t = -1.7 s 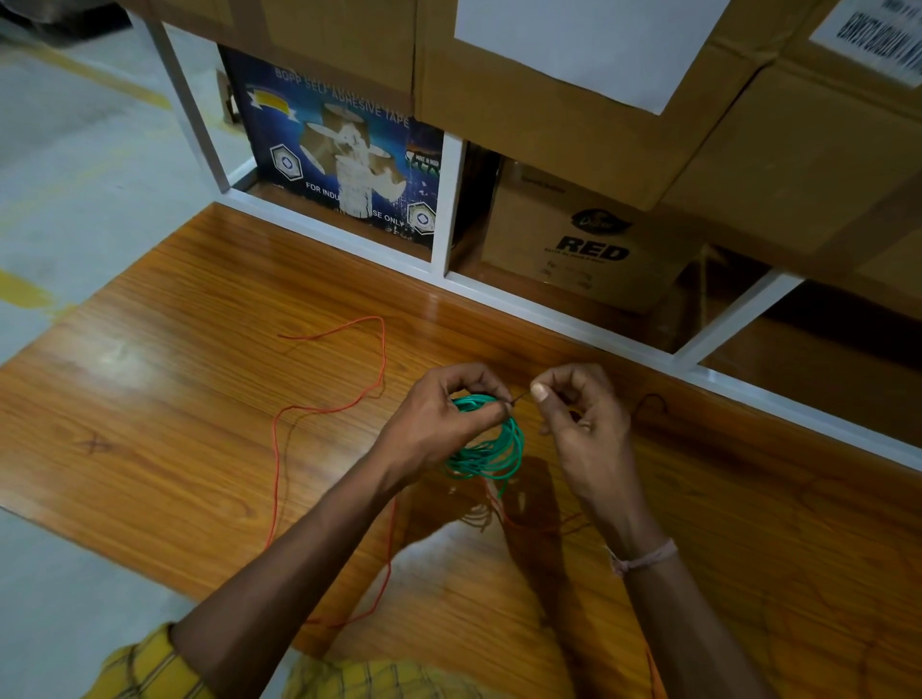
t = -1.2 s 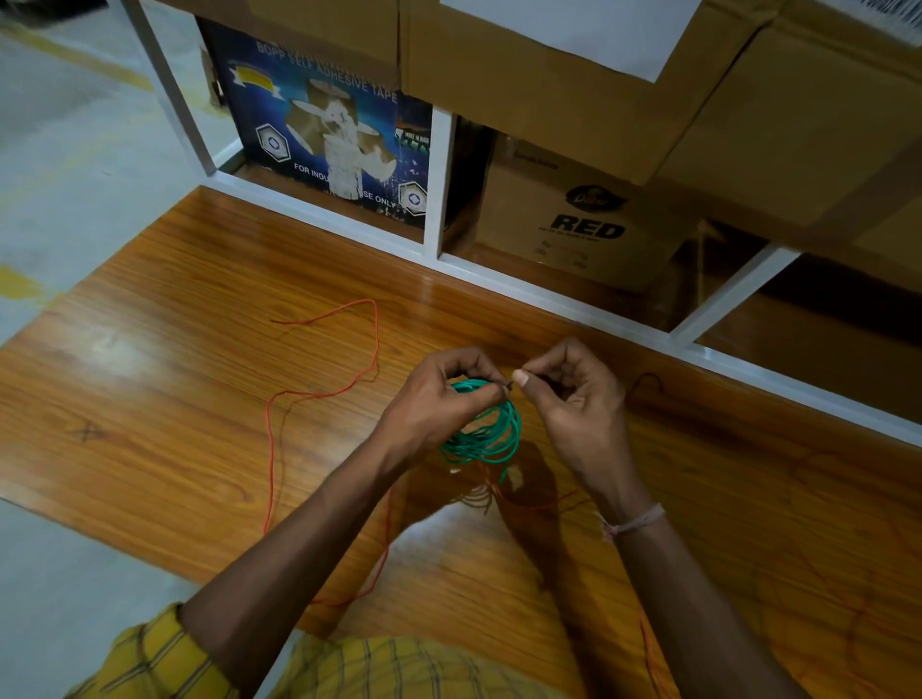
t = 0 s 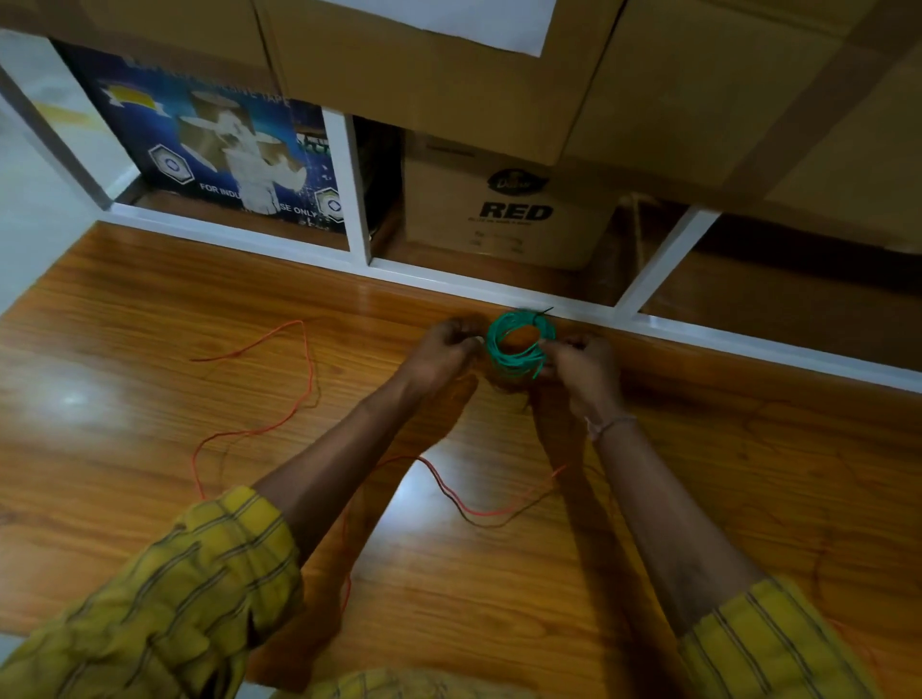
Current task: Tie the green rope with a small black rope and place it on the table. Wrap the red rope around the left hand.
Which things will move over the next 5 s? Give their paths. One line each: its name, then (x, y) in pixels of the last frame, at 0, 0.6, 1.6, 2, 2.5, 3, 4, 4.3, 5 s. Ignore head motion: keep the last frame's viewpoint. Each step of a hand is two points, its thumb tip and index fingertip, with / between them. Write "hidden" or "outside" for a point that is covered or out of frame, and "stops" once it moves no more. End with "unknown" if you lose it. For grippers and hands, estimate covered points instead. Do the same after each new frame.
red rope: (259, 429) (259, 429) (415, 362) (398, 401) (472, 469) (549, 493) (492, 447) (481, 428) (506, 477)
left hand: (477, 342)/(487, 335) (411, 389)/(418, 365) (376, 457)/(390, 443) (395, 393)/(404, 395) (506, 372)/(546, 373) (577, 441)/(583, 459) (482, 460)/(507, 457) (466, 456)/(517, 468) (503, 396)/(514, 383)
right hand: (541, 341)/(550, 341) (482, 380)/(485, 348) (416, 392)/(407, 379) (492, 410)/(472, 398) (533, 475)/(515, 494) (640, 438)/(615, 437) (545, 477)/(530, 487) (530, 415)/(525, 433) (565, 577)/(540, 563)

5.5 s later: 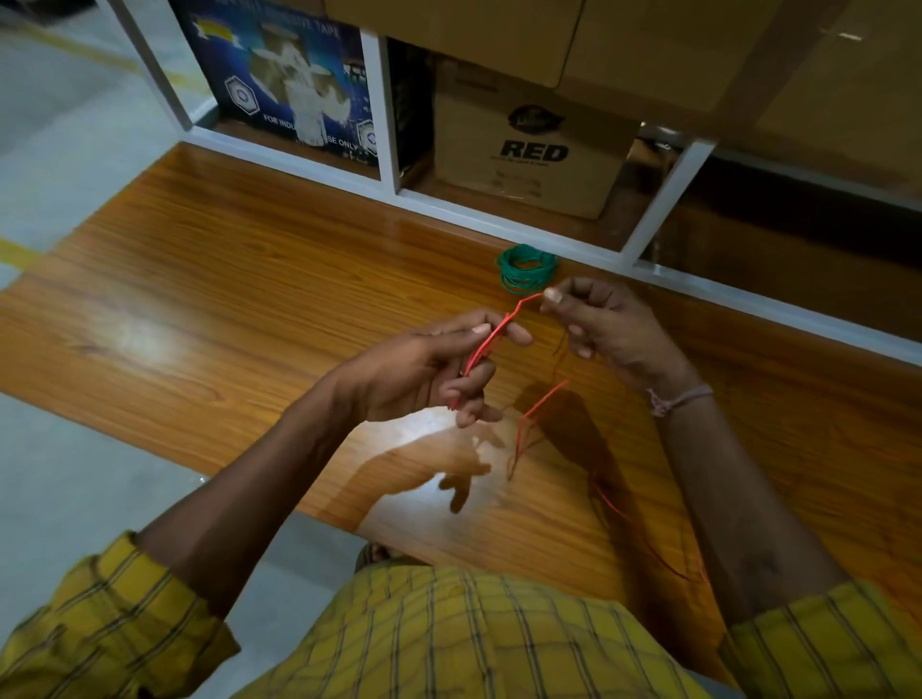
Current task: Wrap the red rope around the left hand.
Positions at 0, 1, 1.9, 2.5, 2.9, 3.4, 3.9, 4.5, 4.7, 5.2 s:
red rope: (490, 339) (489, 350) (472, 328) (488, 365) (484, 345) (469, 311) (436, 292) (467, 355) (475, 373) (464, 310)
left hand: (487, 336)/(524, 349) (496, 340)/(522, 344) (466, 290)/(487, 281) (487, 364)/(504, 380) (478, 346)/(529, 369) (457, 274)/(501, 266) (471, 305)/(474, 285) (468, 352)/(489, 359) (480, 364)/(511, 387) (462, 273)/(498, 275)
right hand: (548, 294)/(545, 313) (552, 338)/(542, 352) (469, 436)/(450, 419) (550, 363)/(548, 361) (521, 370)/(527, 349) (502, 400)/(513, 367) (496, 431)/(512, 422) (571, 325)/(549, 332) (563, 311)/(540, 323) (462, 411)/(438, 429)

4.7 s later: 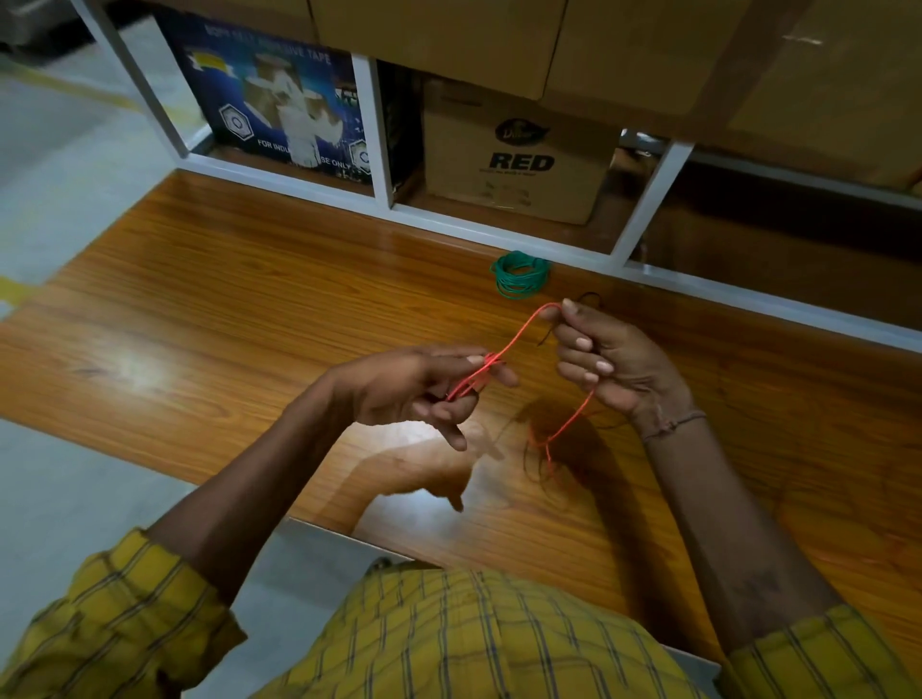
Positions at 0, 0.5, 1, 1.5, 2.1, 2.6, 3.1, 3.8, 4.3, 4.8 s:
red rope: (478, 372) (464, 311) (454, 336) (488, 342) (454, 300) (505, 371) (479, 328) (495, 405) (476, 338) (495, 404)
left hand: (483, 362)/(514, 383) (461, 276)/(495, 277) (473, 353)/(482, 346) (485, 337)/(536, 340) (477, 312)/(486, 296) (503, 368)/(548, 369) (474, 307)/(498, 291) (500, 391)/(539, 396) (474, 312)/(496, 308) (504, 373)/(531, 391)
right hand: (560, 308)/(538, 320) (467, 410)/(445, 430) (552, 390)/(548, 397) (528, 348)/(524, 364) (503, 460)/(487, 457) (565, 309)/(558, 321) (474, 462)/(465, 463) (555, 338)/(554, 349) (462, 475)/(450, 474) (591, 306)/(584, 322)

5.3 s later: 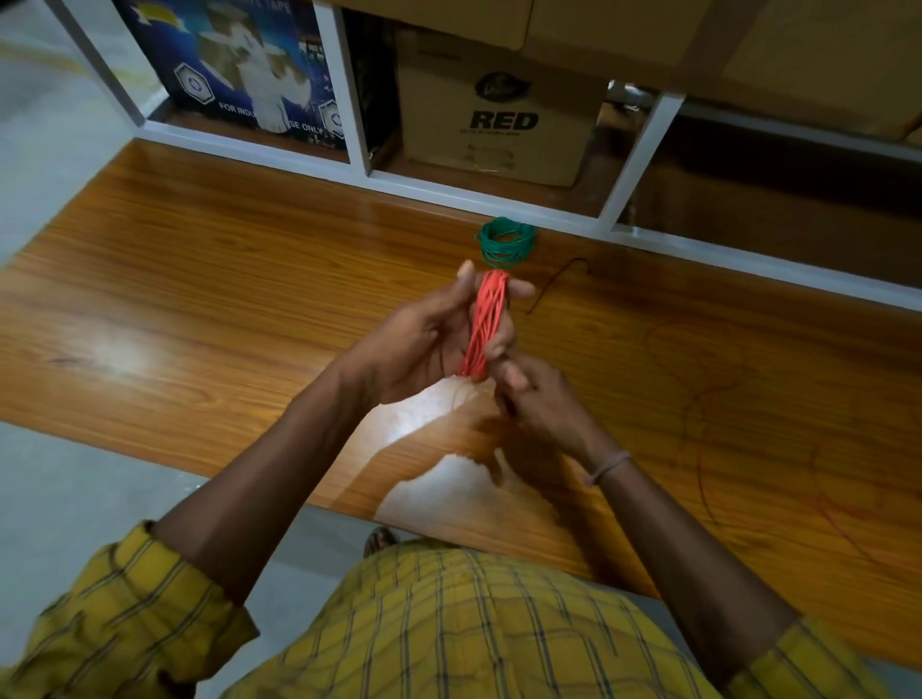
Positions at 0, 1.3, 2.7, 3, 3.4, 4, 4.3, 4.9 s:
red rope: (484, 324) (476, 302) (452, 303) (429, 306) (463, 369) (442, 283) (449, 311) (482, 301)
left hand: (472, 270)/(528, 301) (401, 215)/(528, 279) (375, 232)/(484, 271) (421, 270)/(467, 284) (440, 326)/(507, 364) (374, 221)/(474, 246) (445, 281)/(491, 300) (392, 234)/(524, 268)
right hand: (496, 373)/(484, 384) (495, 362)/(483, 384) (451, 402)/(432, 406) (473, 401)/(465, 413) (516, 294)/(516, 294) (457, 444)/(442, 448) (515, 350)/(517, 365) (502, 349)/(486, 364)

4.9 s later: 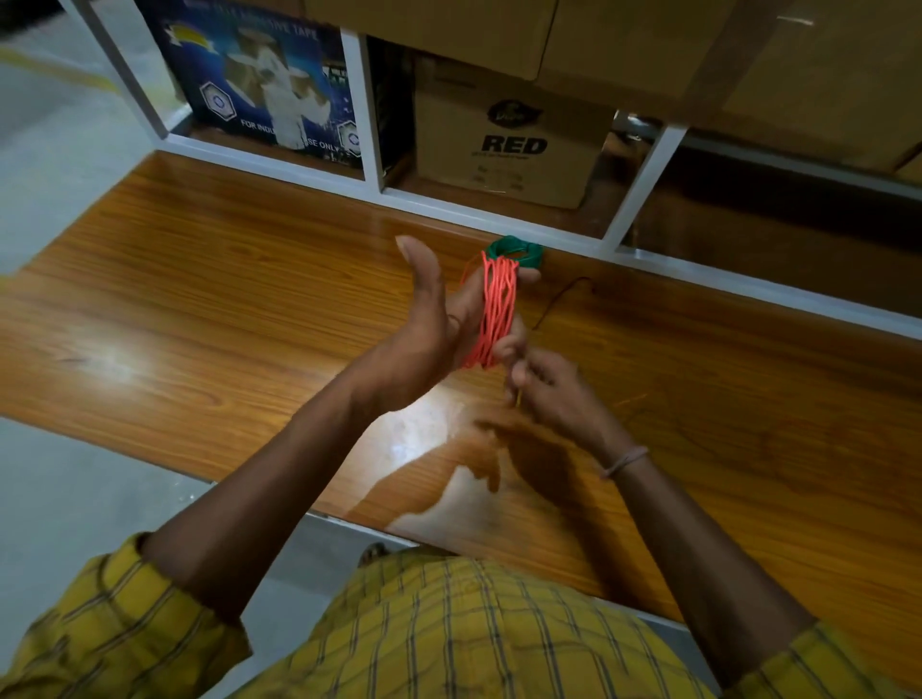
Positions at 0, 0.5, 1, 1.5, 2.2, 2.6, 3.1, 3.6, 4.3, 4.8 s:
red rope: (494, 311) (455, 301) (500, 348) (488, 289) (504, 366) (482, 313) (465, 312) (491, 350) (450, 287) (463, 351)
left hand: (416, 243)/(537, 280) (446, 256)/(493, 313) (466, 293)/(552, 338) (413, 221)/(521, 257) (480, 307)/(553, 362) (402, 237)/(519, 283) (463, 269)/(488, 343) (444, 248)/(545, 355) (440, 242)/(491, 310) (471, 382)/(473, 369)
right hand: (510, 360)/(495, 375) (495, 406)/(492, 415) (550, 285)/(537, 289) (481, 392)/(459, 387) (544, 303)/(546, 314) (494, 376)/(478, 395) (512, 391)/(505, 395) (535, 314)/(526, 323) (479, 418)/(476, 421) (532, 358)/(539, 358)

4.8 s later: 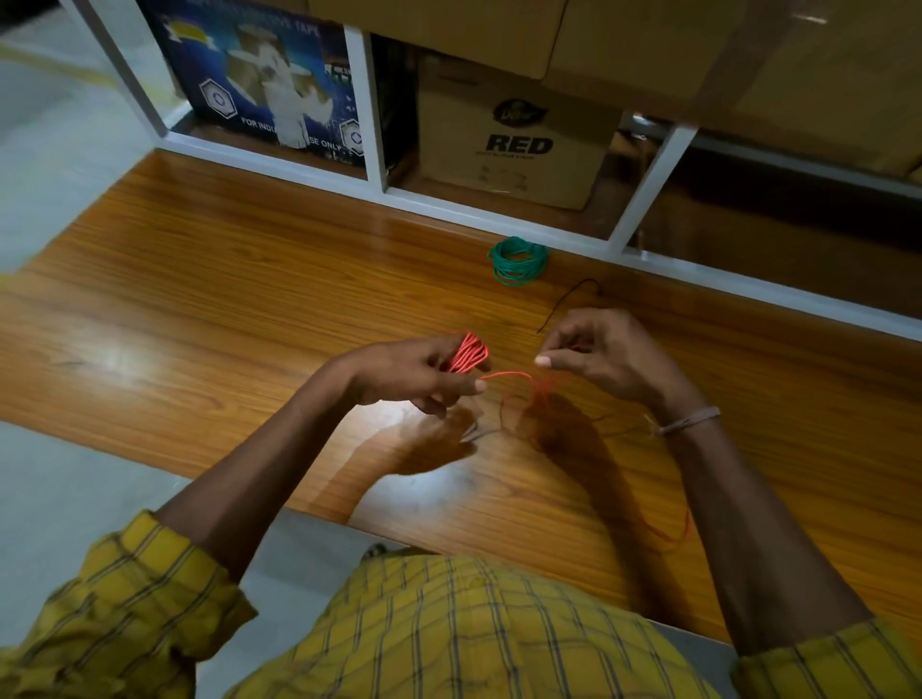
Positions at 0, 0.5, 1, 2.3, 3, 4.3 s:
red rope: (470, 356) (470, 389) (467, 365) (462, 312) (397, 279) (468, 384)
left hand: (477, 389)/(479, 374) (463, 393)/(494, 406) (471, 361)/(490, 371) (463, 266)/(471, 269) (449, 284)/(444, 271) (496, 365)/(496, 417)
right hand: (539, 364)/(547, 364) (565, 314)/(573, 326) (538, 347)/(543, 355) (465, 356)/(465, 389) (471, 399)/(464, 425) (536, 340)/(532, 342)

